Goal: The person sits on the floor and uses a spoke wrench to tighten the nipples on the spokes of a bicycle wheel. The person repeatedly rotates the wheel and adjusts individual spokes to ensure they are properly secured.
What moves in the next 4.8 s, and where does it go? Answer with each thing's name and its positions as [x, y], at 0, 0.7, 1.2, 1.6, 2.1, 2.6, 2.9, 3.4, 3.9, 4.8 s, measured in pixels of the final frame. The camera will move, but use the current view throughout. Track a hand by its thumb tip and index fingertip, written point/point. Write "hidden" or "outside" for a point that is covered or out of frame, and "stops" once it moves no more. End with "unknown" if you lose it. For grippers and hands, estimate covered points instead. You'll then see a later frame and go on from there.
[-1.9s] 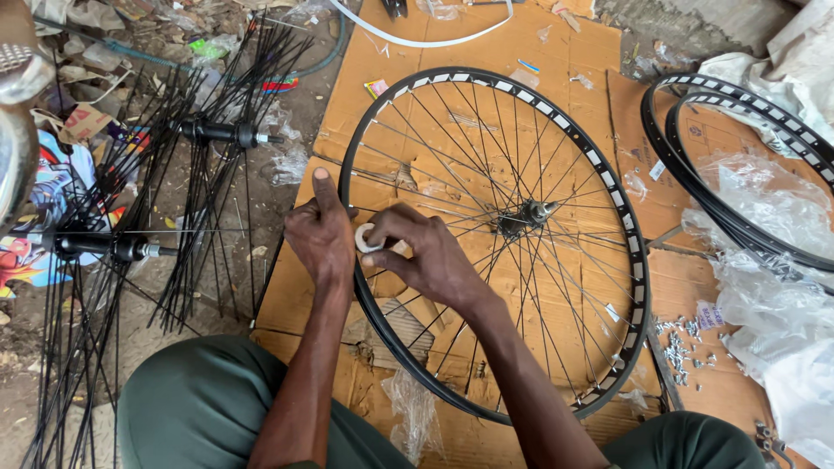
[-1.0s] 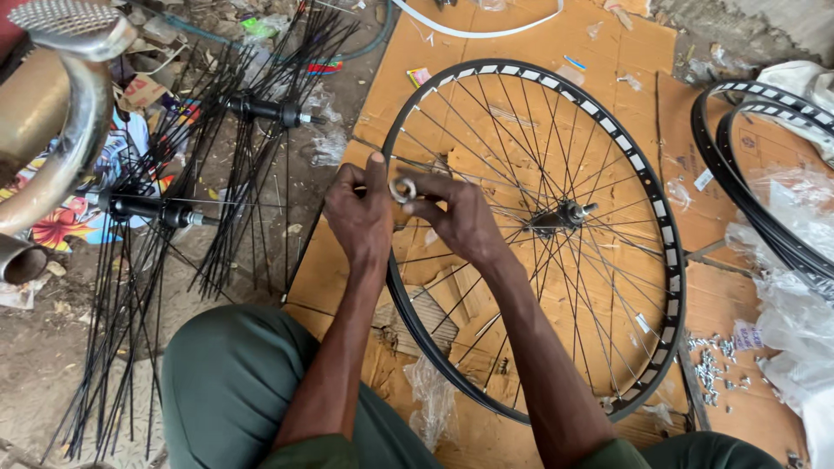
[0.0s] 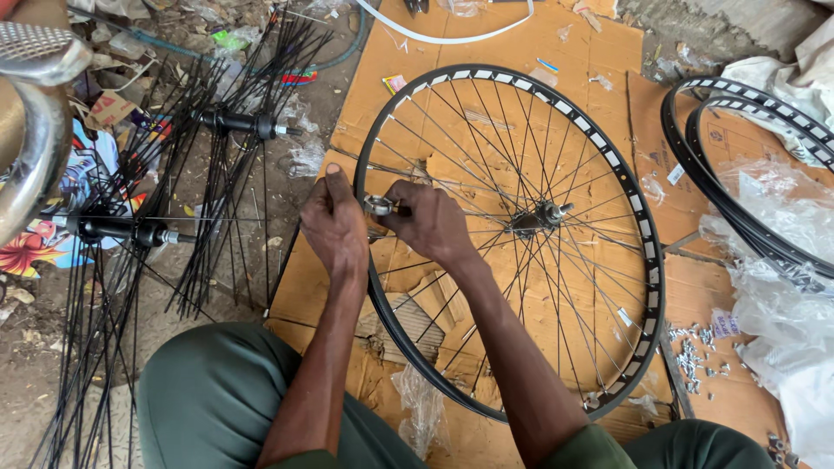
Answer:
round silver spoke wrench: [379, 206] [378, 207] [398, 196] [381, 235] [377, 200] [378, 204] [380, 200] [380, 204] [377, 205] [377, 236]
left hand: [332, 166]/[349, 205] [316, 163]/[352, 204] [321, 161]/[358, 227] [329, 158]/[365, 219] [341, 165]/[356, 193] [331, 166]/[348, 202] [331, 165]/[348, 200] [331, 164]/[351, 199] [332, 165]/[344, 204] [324, 162]/[346, 226]
right hand: [381, 223]/[393, 203] [379, 219]/[392, 198] [387, 224]/[402, 195] [387, 251]/[385, 218] [379, 213]/[396, 195] [382, 214]/[394, 195] [376, 216]/[391, 196] [382, 217]/[394, 198] [379, 216]/[393, 194] [390, 252]/[380, 224]

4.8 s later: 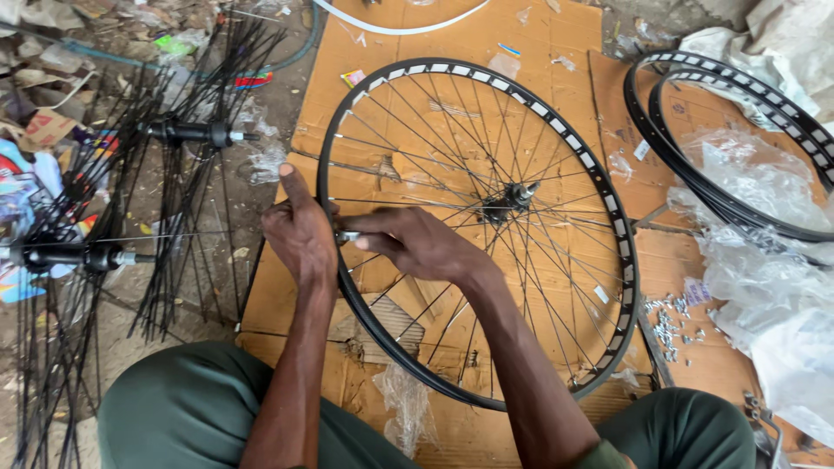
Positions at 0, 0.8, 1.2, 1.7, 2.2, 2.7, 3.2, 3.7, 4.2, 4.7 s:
round silver spoke wrench: [345, 236] [353, 235] [352, 234] [351, 233] [352, 235] [359, 229] [366, 263] [340, 192] [342, 195] [341, 200]
left hand: [283, 165]/[314, 228] [286, 166]/[318, 229] [284, 164]/[323, 224] [283, 163]/[312, 230] [283, 162]/[317, 227] [282, 165]/[321, 227] [281, 161]/[334, 210] [298, 167]/[311, 204] [305, 173]/[312, 203] [305, 175]/[311, 202]
right hand: [359, 251]/[347, 224] [348, 255]/[347, 227] [349, 256]/[349, 228] [349, 253]/[350, 227] [351, 251]/[359, 228] [357, 254]/[367, 223] [373, 271]/[360, 247] [340, 204]/[352, 189] [336, 205]/[353, 180] [341, 209]/[355, 184]

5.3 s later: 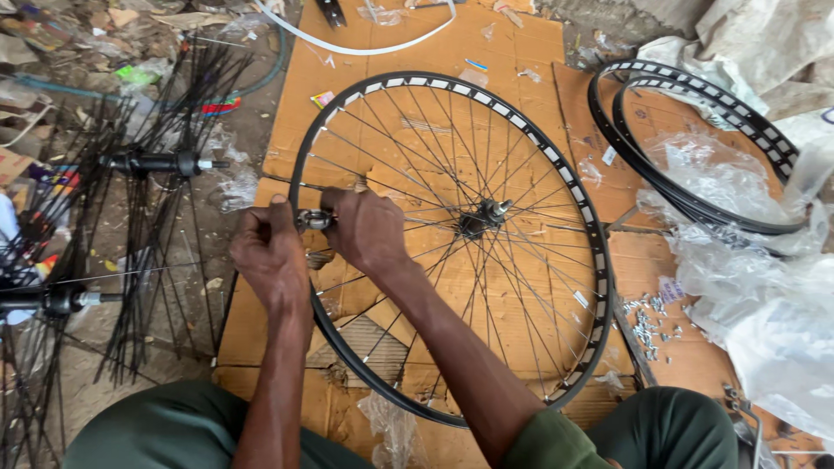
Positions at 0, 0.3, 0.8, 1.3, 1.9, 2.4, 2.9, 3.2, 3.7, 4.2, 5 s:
round silver spoke wrench: [314, 219] [316, 219] [330, 219] [316, 216] [318, 255] [322, 254] [320, 252] [322, 253] [324, 249] [321, 245] [322, 258]
left hand: [277, 200]/[288, 228] [278, 198]/[286, 227] [276, 199]/[284, 226] [278, 197]/[288, 231] [271, 190]/[298, 236] [276, 194]/[308, 232] [275, 194]/[307, 234] [279, 189]/[306, 240] [288, 185]/[305, 241] [279, 186]/[303, 236] [281, 189]/[311, 222]
right hand: [326, 227]/[328, 210] [320, 246]/[325, 211] [322, 237]/[332, 215] [316, 230]/[324, 217] [326, 269]/[311, 235] [321, 272]/[329, 245] [323, 266]/[332, 244] [317, 275]/[329, 232] unknown

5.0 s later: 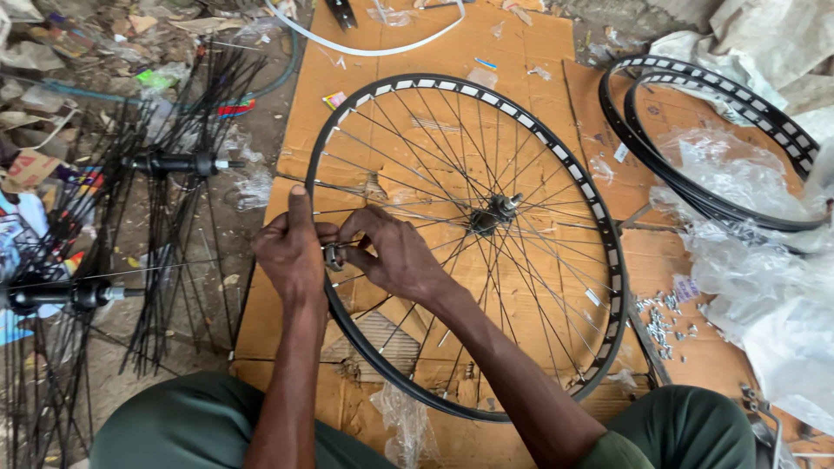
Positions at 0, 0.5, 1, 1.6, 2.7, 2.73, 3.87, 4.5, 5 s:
round silver spoke wrench: [335, 257] [331, 242] [332, 249] [341, 234] [391, 221] [393, 223] [361, 220] [334, 221] [331, 220]
left hand: [294, 189]/[323, 222] [295, 190]/[328, 225] [295, 190]/[327, 227] [293, 191]/[329, 226] [294, 188]/[329, 227] [294, 189]/[327, 226] [296, 207]/[309, 229] stops
right hand: [349, 257]/[354, 242] [341, 261]/[350, 231] [339, 263]/[349, 229] [345, 258]/[354, 241] [390, 247]/[391, 200] [393, 247]/[392, 200] [377, 238]/[355, 204] [337, 241]/[336, 215] [324, 238]/[328, 213]

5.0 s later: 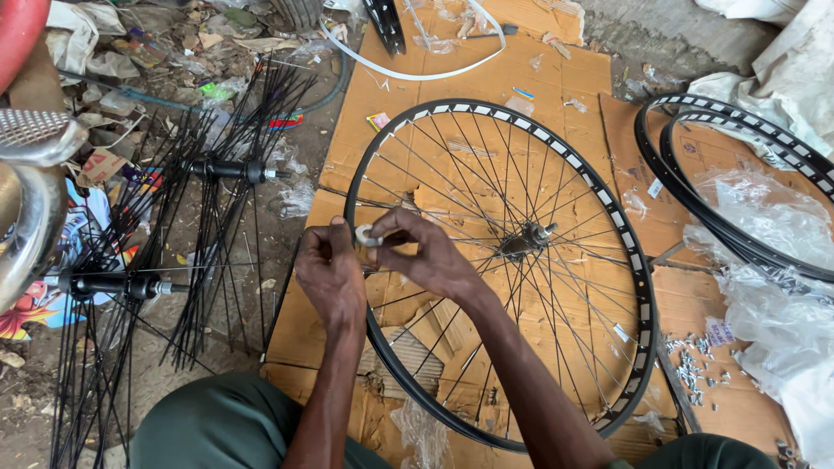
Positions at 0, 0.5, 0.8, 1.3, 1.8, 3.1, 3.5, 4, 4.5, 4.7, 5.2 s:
round silver spoke wrench: [369, 236] [367, 236] [367, 236] [366, 236] [393, 263] [376, 266] [393, 255] [372, 229] [369, 231] [365, 235] [390, 228]
left hand: [335, 220]/[347, 245] [321, 217]/[340, 277] [335, 214]/[342, 250] [329, 214]/[342, 249] [317, 212]/[351, 263] [330, 212]/[346, 262] [333, 212]/[341, 237] [340, 211]/[346, 246] [340, 212]/[345, 244] [340, 212]/[345, 243] [324, 207]/[335, 258]
right hand: [361, 252]/[366, 228] [368, 246]/[379, 229] [366, 257]/[373, 237] [365, 256]/[373, 230] [389, 279]/[387, 244] [367, 285]/[380, 266] [388, 270]/[391, 250] [366, 250]/[362, 213] [371, 248]/[381, 228] [369, 246]/[378, 233] [381, 253]/[393, 222]

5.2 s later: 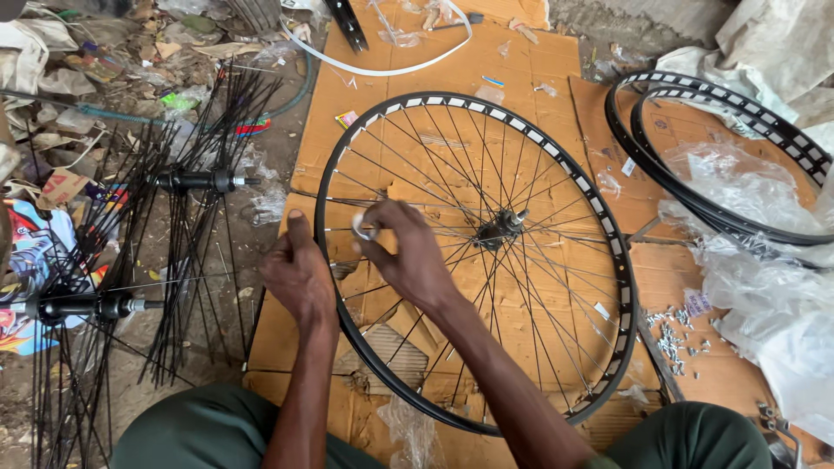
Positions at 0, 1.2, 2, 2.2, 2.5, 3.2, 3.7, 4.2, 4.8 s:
round silver spoke wrench: [362, 227] [336, 243] [337, 239] [338, 240] [341, 241] [338, 238] [347, 234] [346, 269] [356, 256]
left hand: [296, 211]/[312, 261] [298, 218]/[310, 254] [301, 219]/[313, 243] [301, 219]/[313, 243] [300, 218]/[313, 247] [305, 217]/[317, 244] [291, 215]/[311, 268] [295, 209]/[312, 267] [322, 203]/[337, 250]
right hand: [355, 253]/[365, 220] [339, 253]/[347, 233] [341, 255]/[349, 237] [335, 257]/[339, 237] [347, 258]/[354, 245] [338, 251]/[352, 234] [344, 248]/[355, 235] [357, 276]/[353, 251] [358, 279]/[358, 252]

